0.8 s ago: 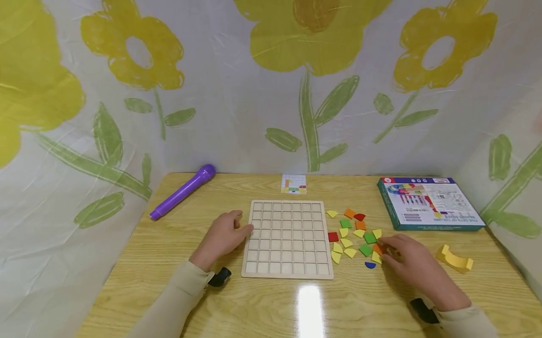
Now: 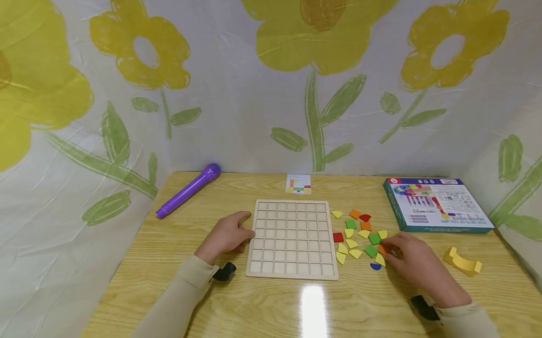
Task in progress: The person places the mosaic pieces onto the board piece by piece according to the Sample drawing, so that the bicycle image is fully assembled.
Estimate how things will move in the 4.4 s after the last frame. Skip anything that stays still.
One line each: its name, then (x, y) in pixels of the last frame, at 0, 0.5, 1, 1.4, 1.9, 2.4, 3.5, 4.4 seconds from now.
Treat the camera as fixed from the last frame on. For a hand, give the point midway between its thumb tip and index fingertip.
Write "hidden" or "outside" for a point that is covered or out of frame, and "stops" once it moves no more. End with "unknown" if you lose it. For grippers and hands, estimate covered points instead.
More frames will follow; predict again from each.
orange square tile: (382, 250) (383, 250) (360, 233) (309, 223) (274, 222) stops
right hand: (374, 249) (375, 249) (351, 233) (302, 223) (266, 221) (263, 222) (262, 223) (350, 223)

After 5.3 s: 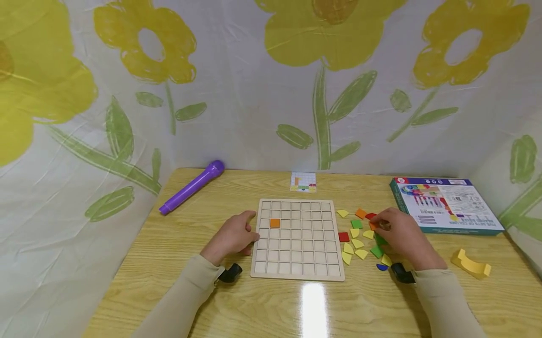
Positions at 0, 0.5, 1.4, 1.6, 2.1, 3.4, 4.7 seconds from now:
orange square tile: (374, 226) (374, 226) (335, 224) (304, 224) (273, 231) stops
right hand: (363, 226) (364, 226) (326, 224) (298, 223) (267, 230) (267, 231) (345, 213)

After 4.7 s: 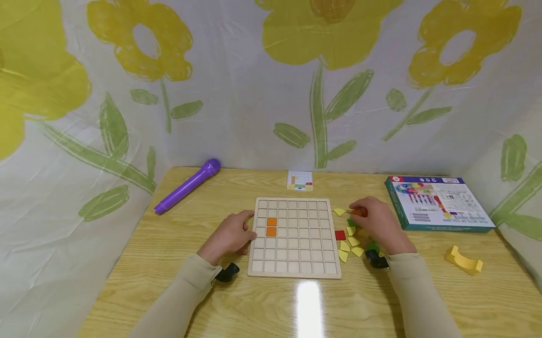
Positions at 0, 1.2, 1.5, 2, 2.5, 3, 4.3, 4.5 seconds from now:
orange square tile: (357, 211) (355, 213) (354, 212) (339, 213) (302, 227) (271, 240) stops
right hand: (341, 211) (346, 212) (345, 210) (330, 212) (294, 225) (264, 238) (262, 242) (262, 242)

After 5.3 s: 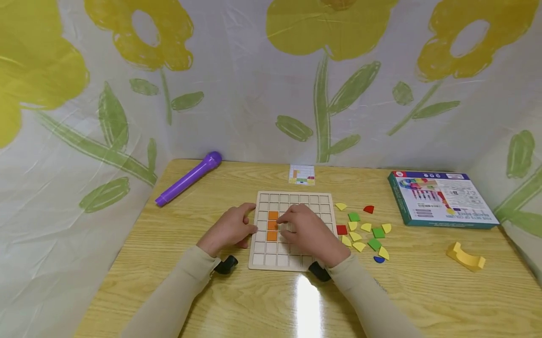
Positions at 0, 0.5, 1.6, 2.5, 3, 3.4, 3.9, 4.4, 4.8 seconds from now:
yellow quarter-circle tile: (384, 253) hidden (383, 250) (337, 225) (288, 216) (283, 216) stops
right hand: (274, 228) (336, 236) (372, 248) (328, 225) (282, 215) (276, 215) stops

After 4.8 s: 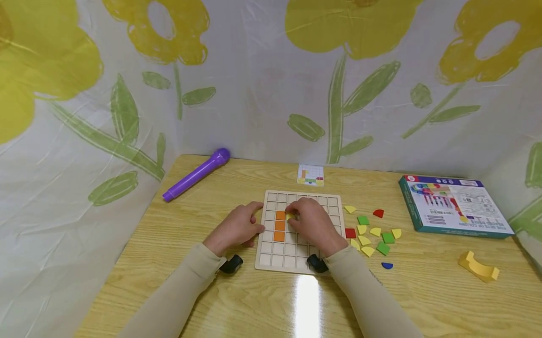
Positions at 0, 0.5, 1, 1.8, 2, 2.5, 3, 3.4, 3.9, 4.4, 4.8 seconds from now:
yellow quarter-circle tile: (376, 231) (376, 231) (376, 231) (376, 231) (374, 231) (374, 231) (375, 231) (375, 230) (352, 227) (287, 235) (265, 246)
right hand: (282, 215) (287, 212) (330, 224) (365, 230) (364, 231) (364, 231) (366, 231) (366, 231) (344, 227) (282, 234) (261, 244)

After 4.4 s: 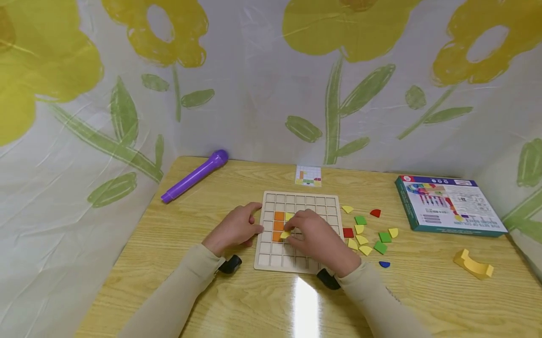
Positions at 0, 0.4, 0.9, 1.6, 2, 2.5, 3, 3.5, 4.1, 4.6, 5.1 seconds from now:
yellow quarter-circle tile: (285, 235) (264, 246) stops
right hand: (280, 234) (260, 245) (260, 246) (261, 247) (260, 247) (276, 237) (339, 237) (359, 249) (358, 241) (352, 238) (350, 238)

